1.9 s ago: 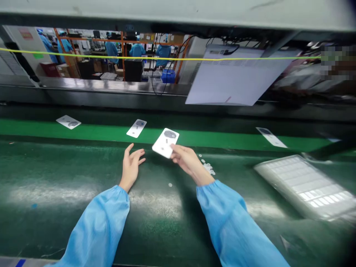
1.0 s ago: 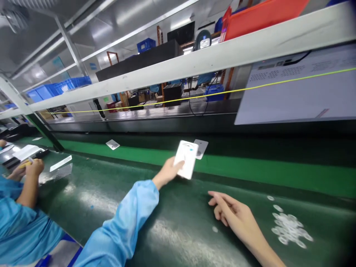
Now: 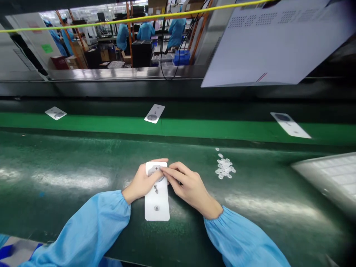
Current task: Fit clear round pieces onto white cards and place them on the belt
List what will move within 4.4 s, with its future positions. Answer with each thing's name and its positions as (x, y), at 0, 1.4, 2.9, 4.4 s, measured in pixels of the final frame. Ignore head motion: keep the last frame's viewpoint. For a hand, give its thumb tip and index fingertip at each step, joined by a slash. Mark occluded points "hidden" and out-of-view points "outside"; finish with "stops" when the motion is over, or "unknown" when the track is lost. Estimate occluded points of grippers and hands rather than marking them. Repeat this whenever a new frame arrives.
left hand: (166, 173)/(167, 162) (164, 177)/(167, 160) (163, 175)/(163, 180) (161, 164)/(169, 161)
right hand: (168, 174)/(158, 169) (171, 171)/(165, 169) (167, 175)/(164, 174) unknown

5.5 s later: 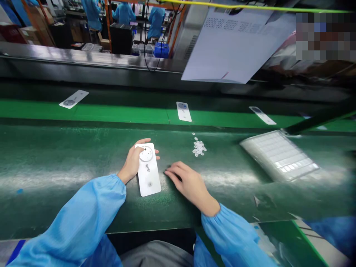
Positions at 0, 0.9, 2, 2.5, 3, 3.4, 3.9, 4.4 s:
white card with gray circle: (148, 169) (150, 173) (152, 175) (155, 175) (156, 175) (156, 176) (151, 170) (149, 165)
small clear round piece: hidden (162, 149) (161, 156) (157, 154) (157, 154) (157, 157) hidden hidden
left hand: (147, 150)/(150, 141) (158, 156)/(159, 150) (162, 158)/(163, 154) (159, 162)/(159, 145) (159, 162)/(160, 146) (157, 164)/(160, 147) (158, 153)/(154, 145) (153, 147)/(141, 133)
right hand: (167, 174)/(166, 174) (167, 154)/(163, 155) (161, 155)/(162, 160) (158, 155)/(160, 162) (156, 156)/(159, 161) (155, 158)/(163, 164) (161, 154)/(155, 158) (153, 174)/(156, 181)

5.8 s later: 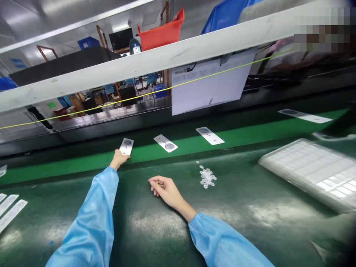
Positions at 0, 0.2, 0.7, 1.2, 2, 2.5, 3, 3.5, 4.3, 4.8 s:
white card with gray circle: hidden (152, 169) (140, 211) (140, 210) (142, 211) (140, 211) (143, 213) (142, 214) (135, 213) (137, 213)
clear film with blue tab: hidden (158, 159) (146, 192) (148, 195) (150, 194) hidden hidden hidden hidden hidden
right hand: (150, 181)/(148, 182) (154, 175)/(150, 177) (143, 210)/(146, 214) (155, 194)/(149, 191) (152, 194)/(152, 197) (243, 220)/(240, 216) unknown

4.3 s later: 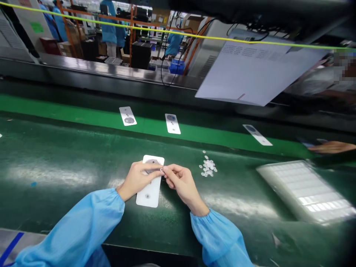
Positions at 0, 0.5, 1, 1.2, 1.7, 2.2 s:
left hand: (163, 172)/(164, 168) (165, 175)/(166, 168) (164, 177)/(161, 154) (164, 177)/(160, 153) (161, 177)/(154, 148) (160, 165)/(155, 156)
right hand: (164, 167)/(164, 174) (164, 172)/(164, 176) (159, 173)/(160, 176) (159, 173)/(160, 177) (158, 170)/(164, 176) (167, 172)/(159, 175)

